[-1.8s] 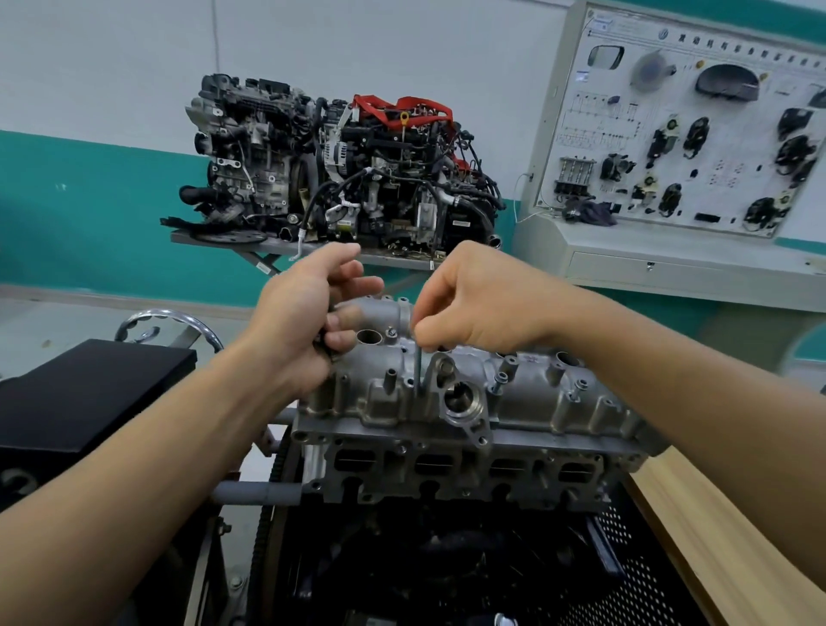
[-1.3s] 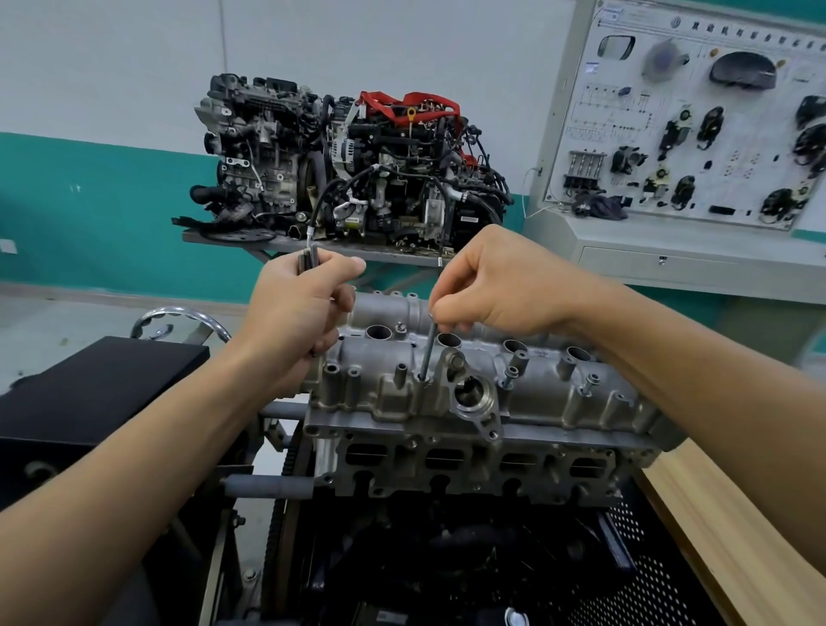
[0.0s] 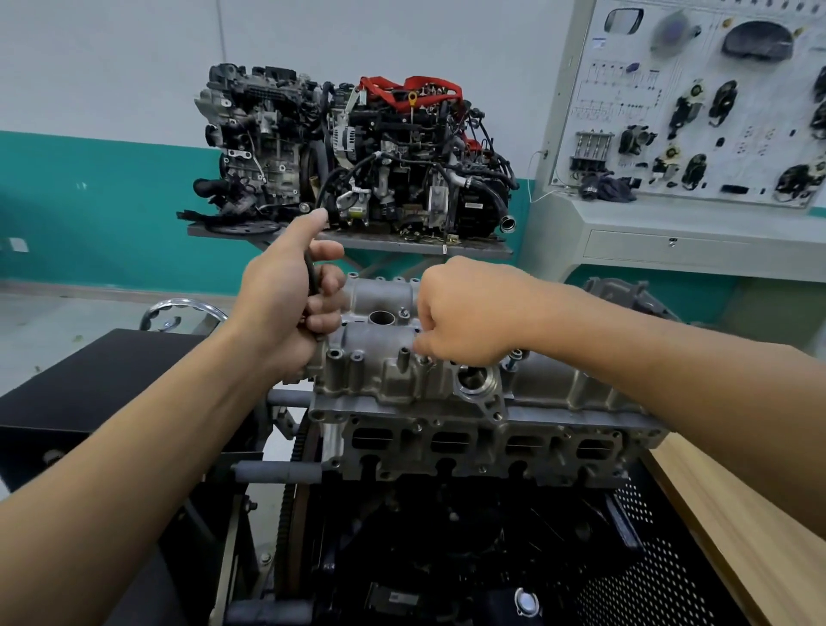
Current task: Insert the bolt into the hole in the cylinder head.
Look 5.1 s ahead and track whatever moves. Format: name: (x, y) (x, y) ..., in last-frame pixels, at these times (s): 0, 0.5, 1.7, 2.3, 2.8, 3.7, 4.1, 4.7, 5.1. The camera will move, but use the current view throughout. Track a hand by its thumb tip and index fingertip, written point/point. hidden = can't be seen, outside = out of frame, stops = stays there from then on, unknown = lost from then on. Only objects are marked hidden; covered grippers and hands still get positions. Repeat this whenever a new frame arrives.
long steel bolt: hidden hidden (342, 314) (352, 321) (337, 325) (333, 339) (334, 349) stops
long steel bolt: hidden hidden hidden hidden hidden hidden hidden (349, 193) (374, 180)
bunch of long bolts: (311, 276) (291, 270) (258, 307) (270, 303) (262, 304) (271, 298) (272, 305) (340, 182) (332, 248)
left hand: (325, 215)/(336, 253) (285, 223)/(362, 245) (206, 241)/(265, 268) (203, 212)/(308, 260) (243, 222)/(305, 269) (282, 225)/(312, 268) (283, 228)/(311, 268) (353, 163)/(360, 145) (326, 174)/(349, 211)
right hand: (420, 333)/(455, 342) (311, 310)/(290, 305) (343, 281)/(345, 297) (358, 296)/(358, 308) (338, 300)/(341, 310) (353, 324)/(319, 332) (364, 330)/(336, 347) (369, 204)/(352, 176) (385, 156)/(383, 175)

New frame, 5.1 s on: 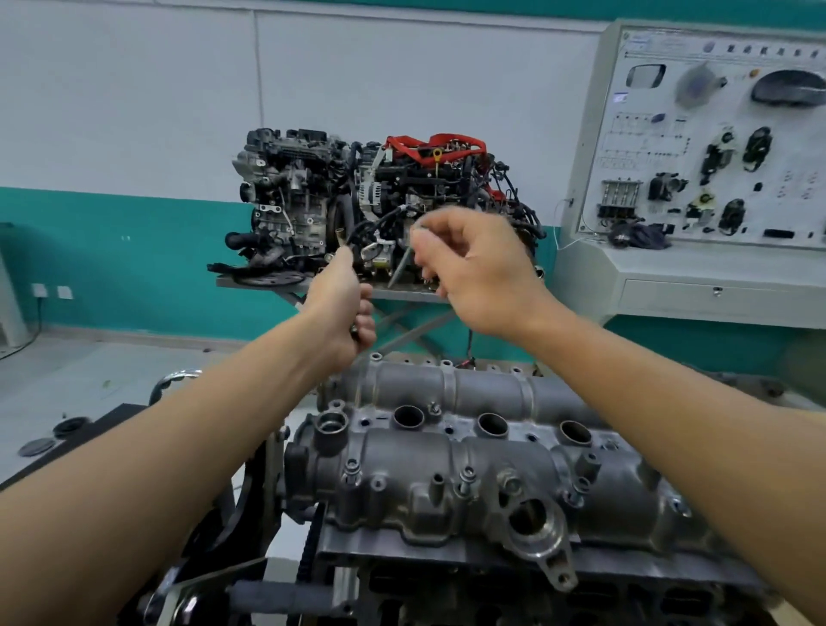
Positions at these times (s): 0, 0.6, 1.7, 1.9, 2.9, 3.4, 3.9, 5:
long steel bolt: (403, 262) (381, 334) (376, 350) (376, 350) (376, 350) (376, 350) (376, 350) hidden
long steel bolt: hidden hidden hidden hidden (450, 276) (484, 350) (481, 339) (529, 350)
left hand: (349, 250)/(373, 290) (354, 314)/(366, 317) (354, 302)/(359, 310) (353, 302)/(359, 311) (440, 264)/(442, 279) (480, 327)/(480, 335) (481, 309)/(477, 307) (468, 354)/(464, 357)
right hand: (415, 237)/(413, 256) (388, 302)/(387, 326) (419, 350)/(389, 353) (417, 354)/(370, 338) (455, 264)/(462, 280) (475, 309)/(464, 307) (472, 295)/(473, 307) (516, 319)/(526, 332)

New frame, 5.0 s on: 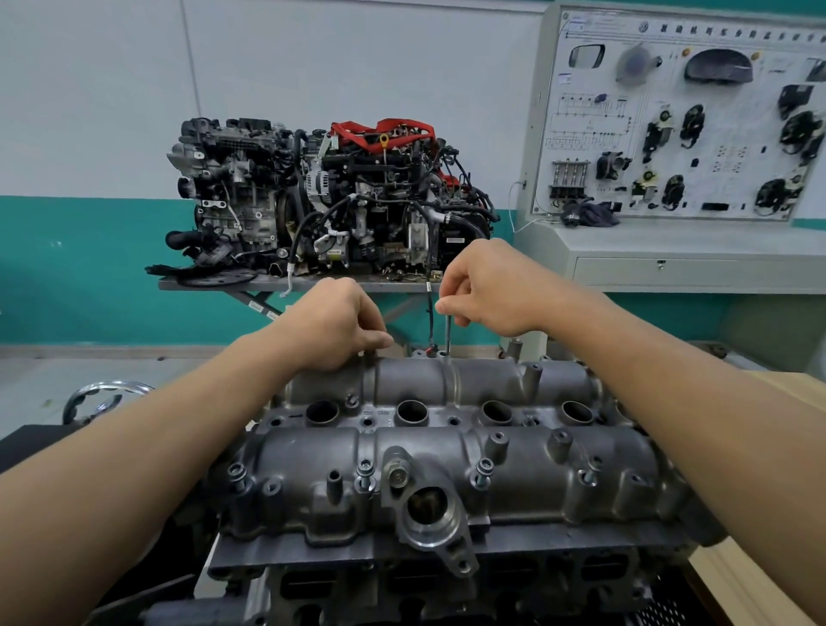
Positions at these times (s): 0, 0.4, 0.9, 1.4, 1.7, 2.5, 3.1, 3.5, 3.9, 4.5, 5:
long steel bolt: (448, 332) (440, 352) (441, 347) stops
left hand: (391, 341)/(387, 344) (342, 345)/(372, 315) (383, 342)/(376, 327) (369, 342)/(378, 321) (342, 339)/(370, 318) outside outside outside outside outside outside
right hand: (436, 301)/(446, 314) (434, 337)/(448, 351) (418, 300)/(467, 348) (421, 292)/(451, 354) (433, 294)/(452, 352) outside outside outside outside outside outside

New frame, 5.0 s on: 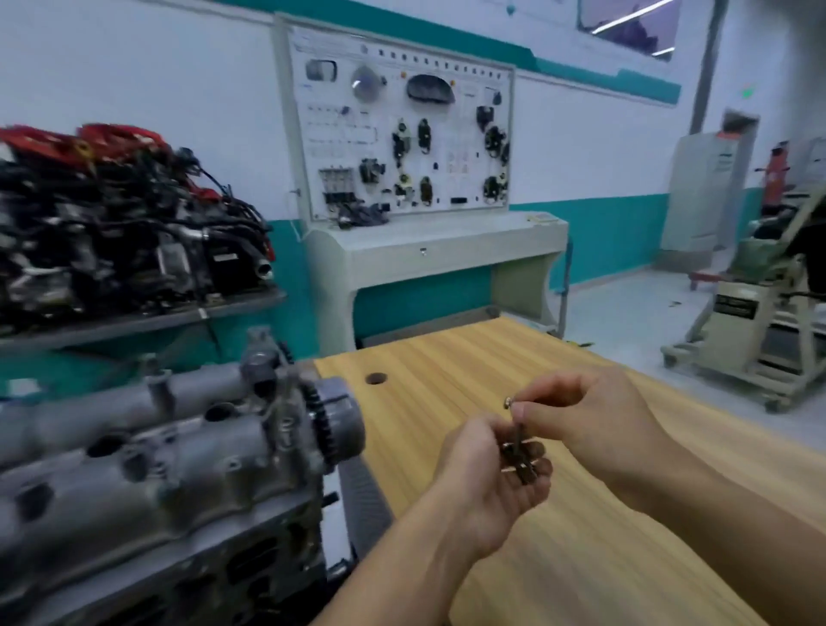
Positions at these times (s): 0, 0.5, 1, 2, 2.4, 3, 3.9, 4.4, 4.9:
short steel bolt: (514, 416) (3, 290) (120, 428) (122, 431) (123, 435) (129, 437) (138, 434) (138, 434) hidden
short steel bolt: (514, 458) outside outside outside outside (11, 465) (3, 468) stops
short steel bolt: (527, 470) hidden hidden hidden hidden hidden hidden outside outside
left hand: (520, 430)/(542, 430) (50, 333)/(78, 345) outside/(6, 420) (27, 403)/(20, 397) (61, 428)/(21, 443) (56, 470)/(52, 458) (40, 465)/(27, 470) outside outside
right hand: (511, 416)/(513, 410) (57, 279)/outside (132, 413)/(139, 426) (139, 406)/(142, 423) (140, 404)/(144, 423) (160, 414)/(151, 443) (170, 416)/(174, 441) (107, 363)/(83, 381) outside

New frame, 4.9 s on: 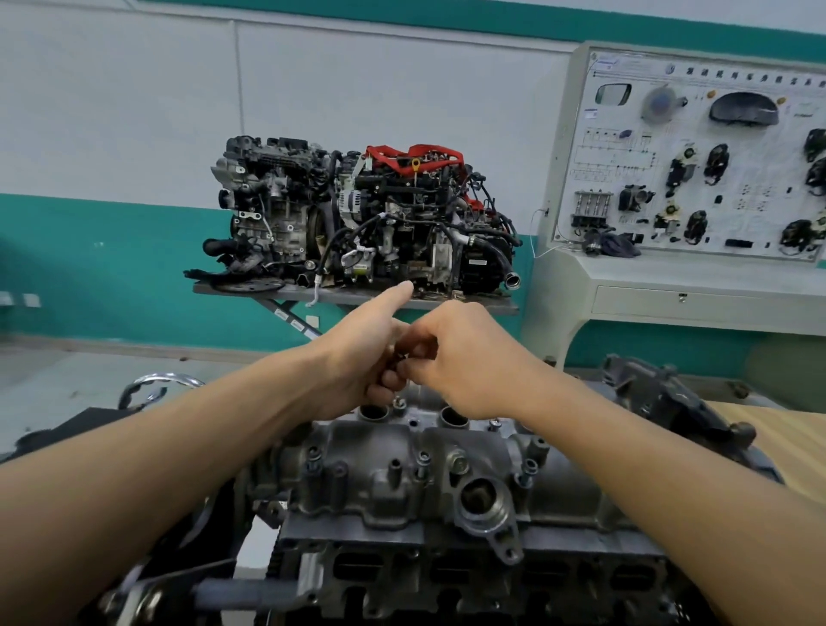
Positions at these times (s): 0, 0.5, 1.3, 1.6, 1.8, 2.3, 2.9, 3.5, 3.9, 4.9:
short steel bolt: (404, 368) (368, 368) (412, 415) (411, 417) (411, 421) (412, 418) (413, 417) (412, 417) (412, 417) hidden
left hand: (413, 287)/(417, 354) (361, 367)/(401, 368) (332, 398)/(333, 392) (329, 400)/(328, 387) (353, 408)/(341, 407) (338, 410)/(356, 402) (345, 405)/(348, 402) (302, 384)/(352, 380) (295, 378)/(345, 364) unknown
right hand: (403, 360)/(405, 368) (379, 351)/(375, 364) (411, 394)/(415, 401) (412, 395)/(412, 399) (410, 405)/(417, 407) (412, 386)/(430, 412) (431, 404)/(426, 422) (436, 406)/(434, 428) (438, 398)/(432, 422) unknown

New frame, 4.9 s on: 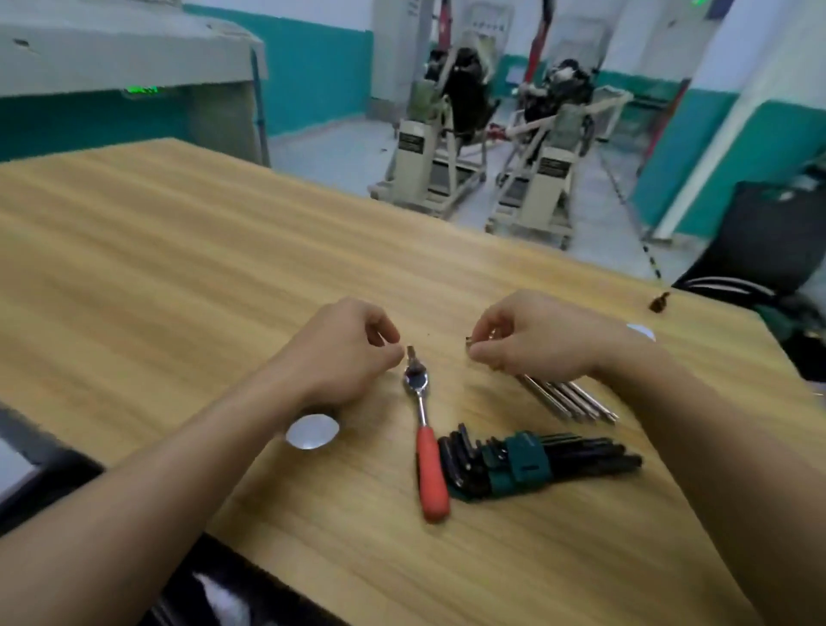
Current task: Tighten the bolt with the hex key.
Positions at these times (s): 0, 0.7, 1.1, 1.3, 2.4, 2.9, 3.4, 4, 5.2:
red-handled ratchet wrench: (426, 439) (372, 352) (261, 287) (234, 283) (203, 290) stops
black hex key set in green holder: (529, 462) (490, 418) (364, 359) (307, 331) (285, 341) (277, 338) (269, 354) (270, 372) (235, 378)
left hand: (403, 342)/(401, 338) (386, 318)/(377, 299) (260, 279)/(259, 282) (238, 276)/(232, 287) (224, 313)/(233, 317) (171, 296)/(188, 293) (197, 315)/(214, 305) (206, 333)/(235, 296) (178, 338)/(187, 302)
right hand: (466, 350)/(469, 355) (469, 442)/(458, 393) (322, 364)/(351, 344) (275, 342)/(296, 307) (249, 316)/(235, 304) (236, 354)/(254, 335) (242, 382)/(233, 344) (215, 398)/(227, 352) (173, 364)/(208, 356)

